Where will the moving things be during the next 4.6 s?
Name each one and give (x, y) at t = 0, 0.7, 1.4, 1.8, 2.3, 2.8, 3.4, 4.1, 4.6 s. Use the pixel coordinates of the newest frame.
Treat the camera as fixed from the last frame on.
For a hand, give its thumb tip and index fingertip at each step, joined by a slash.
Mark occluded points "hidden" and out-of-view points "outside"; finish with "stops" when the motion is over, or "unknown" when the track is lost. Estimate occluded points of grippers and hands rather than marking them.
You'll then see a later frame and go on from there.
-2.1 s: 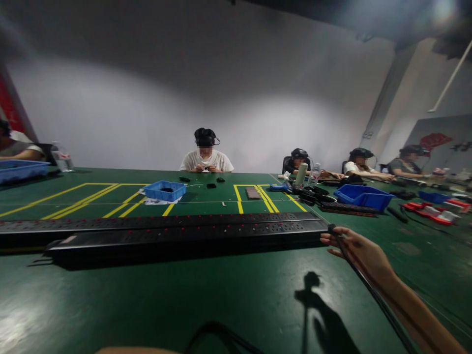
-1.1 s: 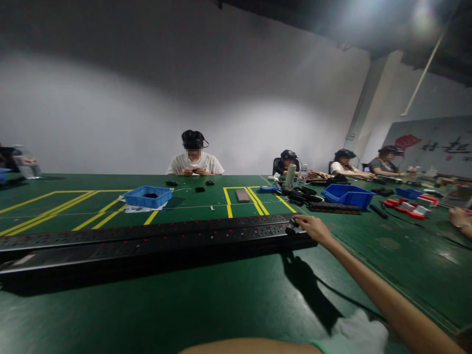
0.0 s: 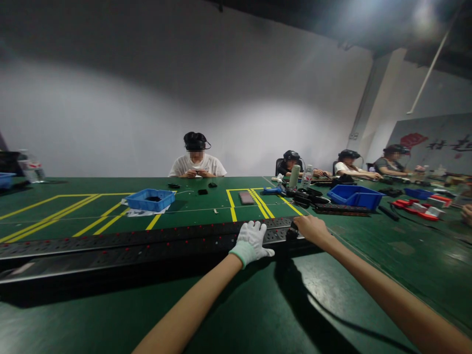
long black power strip: (183, 254) (183, 254) (179, 253) (178, 257) (171, 265) (174, 259) (99, 318) (66, 326) (22, 323)
black plug with power cord: (292, 234) (293, 235) (292, 236) (293, 237) (294, 234) (296, 234) (255, 281) (230, 288) (215, 290)
left hand: (268, 242)/(265, 228) (269, 245)/(268, 229) (269, 246)/(267, 229) (268, 245)/(267, 229) (253, 256)/(252, 234) (209, 257)/(210, 237) (146, 316)/(154, 275) (98, 336)/(111, 289) (210, 309)/(208, 269)
right hand: (296, 228)/(298, 222) (297, 229)/(299, 222) (294, 233)/(297, 226) (295, 237)/(297, 229) (296, 233)/(298, 226) unknown

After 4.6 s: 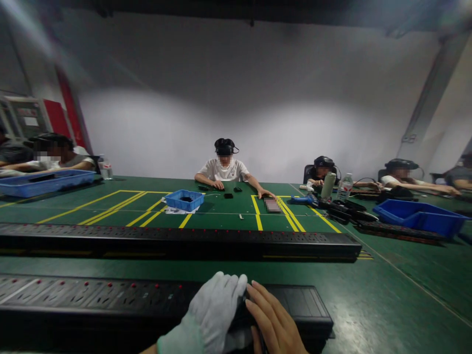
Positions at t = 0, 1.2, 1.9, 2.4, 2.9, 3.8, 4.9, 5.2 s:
left hand: (239, 325)/(237, 281) (251, 327)/(247, 285) (247, 322)/(248, 286) stops
right hand: (264, 322)/(247, 301) (261, 326)/(246, 308) (264, 327)/(248, 309) (266, 327)/(248, 307) (265, 328)/(248, 309) stops

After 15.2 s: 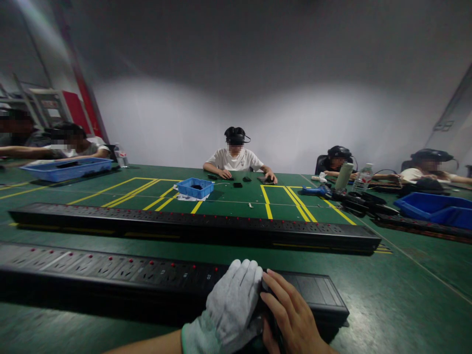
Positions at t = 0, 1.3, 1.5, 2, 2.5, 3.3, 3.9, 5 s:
long black power strip: (113, 276) (106, 279) (115, 277) (133, 277) (140, 281) (134, 287) stops
black plug with power cord: (263, 290) (249, 263) (241, 274) (242, 288) (278, 288) stops
left hand: (258, 309)/(259, 274) (211, 304)/(216, 260) (209, 298)/(210, 261) (208, 295)/(209, 262) (243, 303)/(234, 264) (256, 304)/(265, 279) (260, 306)/(265, 279) (259, 306)/(264, 279)
right hand: (276, 311)/(260, 295) (244, 270)/(245, 257) (243, 276)/(239, 264) (244, 311)/(239, 277) (293, 310)/(277, 279) (296, 304)/(279, 282) stops

